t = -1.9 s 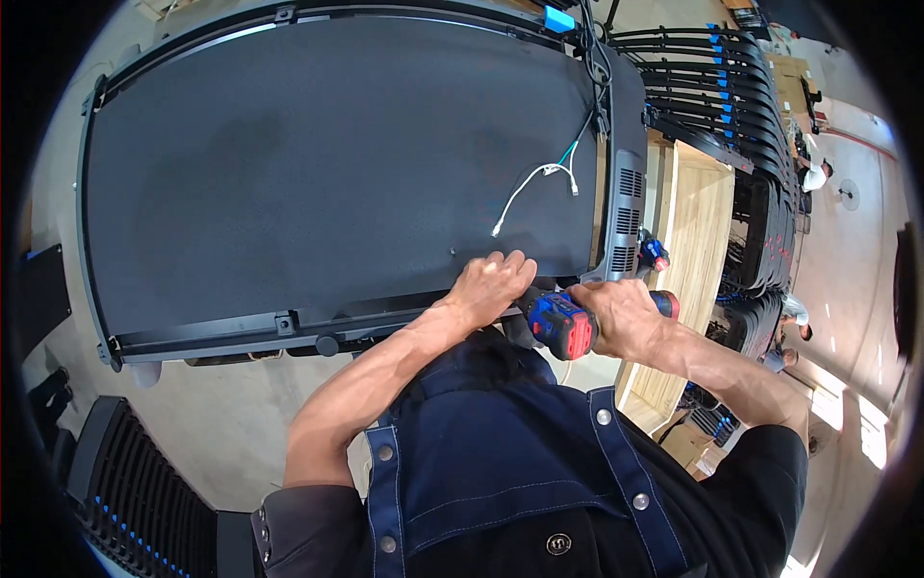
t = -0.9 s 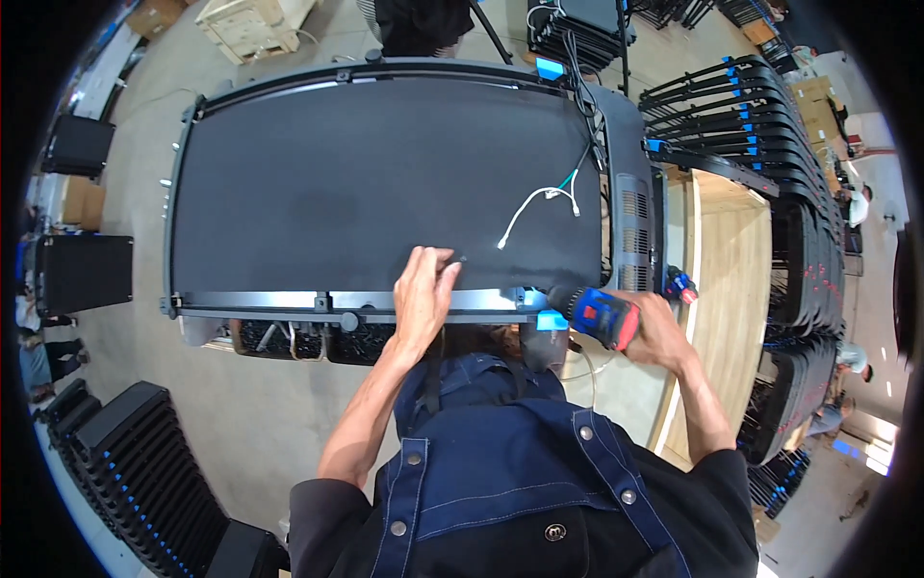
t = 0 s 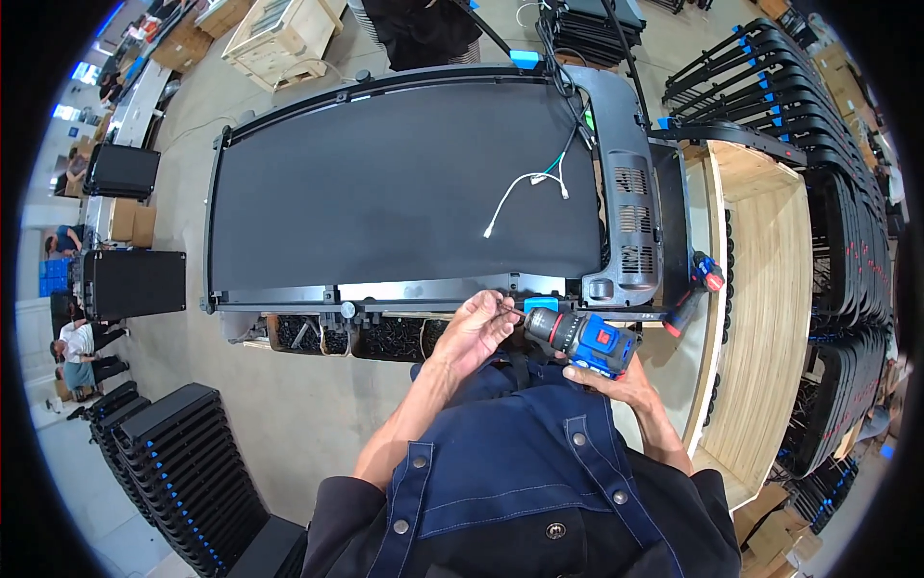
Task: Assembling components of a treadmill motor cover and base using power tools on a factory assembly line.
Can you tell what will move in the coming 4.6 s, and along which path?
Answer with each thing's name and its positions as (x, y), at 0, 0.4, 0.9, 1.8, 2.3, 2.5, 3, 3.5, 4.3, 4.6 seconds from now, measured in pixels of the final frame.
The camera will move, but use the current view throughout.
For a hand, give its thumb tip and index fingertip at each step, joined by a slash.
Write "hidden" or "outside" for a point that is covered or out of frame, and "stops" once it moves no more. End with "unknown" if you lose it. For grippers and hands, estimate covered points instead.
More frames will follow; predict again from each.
blue and red cordless drill with black chuck: (595, 342) (586, 360) (593, 331) (570, 322) (559, 329) (535, 316) (528, 316) (543, 326) (511, 388) (505, 379)
left hand: (487, 294)/(497, 298) (496, 310)/(502, 318) (526, 315)/(542, 323) (522, 313)/(535, 328) (518, 321)/(514, 304) (547, 336)/(542, 290) (541, 343)/(545, 311) (547, 356)/(545, 304) (507, 282)/(506, 279) (507, 280)/(504, 279)
right hand: (566, 373)/(572, 348) (561, 389)/(571, 362) (588, 362)/(591, 340) (586, 344)/(573, 304) (582, 339)/(567, 303) (579, 352)/(574, 320) (556, 361)/(556, 304) (572, 344)/(548, 295) (513, 409)/(527, 380) (504, 405)/(523, 377)

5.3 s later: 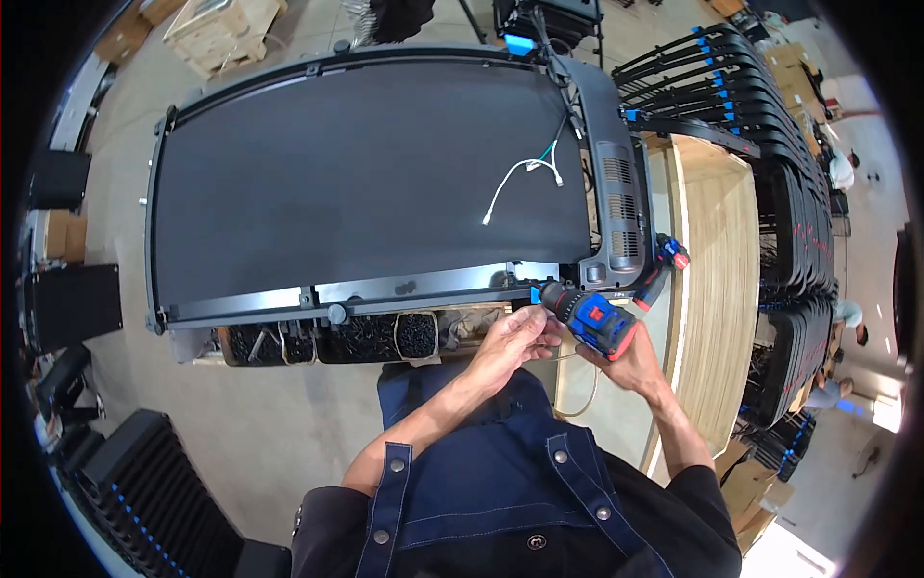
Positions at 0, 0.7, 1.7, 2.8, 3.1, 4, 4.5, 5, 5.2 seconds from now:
blue and red cordless drill with black chuck: (596, 322) (573, 294) (547, 301) hidden hidden (592, 306) (550, 368) (491, 337) (479, 328)
left hand: (539, 313)/(556, 320) (527, 292)/(543, 310) (590, 303)/(586, 284) (581, 275)/(579, 265) (581, 279)/(582, 267) (516, 261)/(516, 251) (518, 268)/(512, 266) (338, 314)/(319, 293) (315, 324)/(301, 304)
right hand: (582, 352)/(588, 328) (589, 317)/(576, 283) (589, 318)/(564, 279) (594, 304)/(585, 293) (592, 305)/(584, 291) (567, 341)/(572, 314) (534, 396)/(542, 379) (483, 364)/(507, 342) (474, 351)/(485, 336)

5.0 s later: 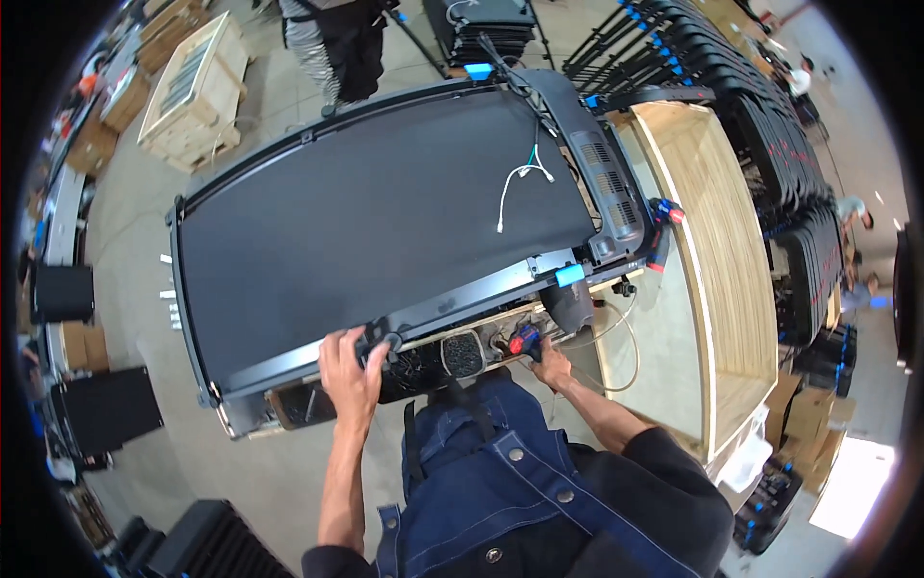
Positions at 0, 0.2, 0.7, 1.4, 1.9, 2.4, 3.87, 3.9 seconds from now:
blue and red cordless drill with black chuck: (525, 340) (512, 335) (503, 329) hidden hidden hidden hidden hidden
black folded treadmill: (411, 224) (411, 224) (361, 227) (213, 461) (162, 499) (115, 434) (87, 428) (85, 427)
left hand: (385, 347)/(363, 332) (364, 366)/(347, 350) (340, 372)/(331, 362) outside unknown
right hand: (526, 368)/(542, 341) (514, 359)/(520, 342) (450, 275)/(435, 276) (251, 328)/(253, 348) (200, 423)/(209, 437) (145, 399)/(151, 412) (77, 371)/(82, 375) (76, 367)/(80, 371)

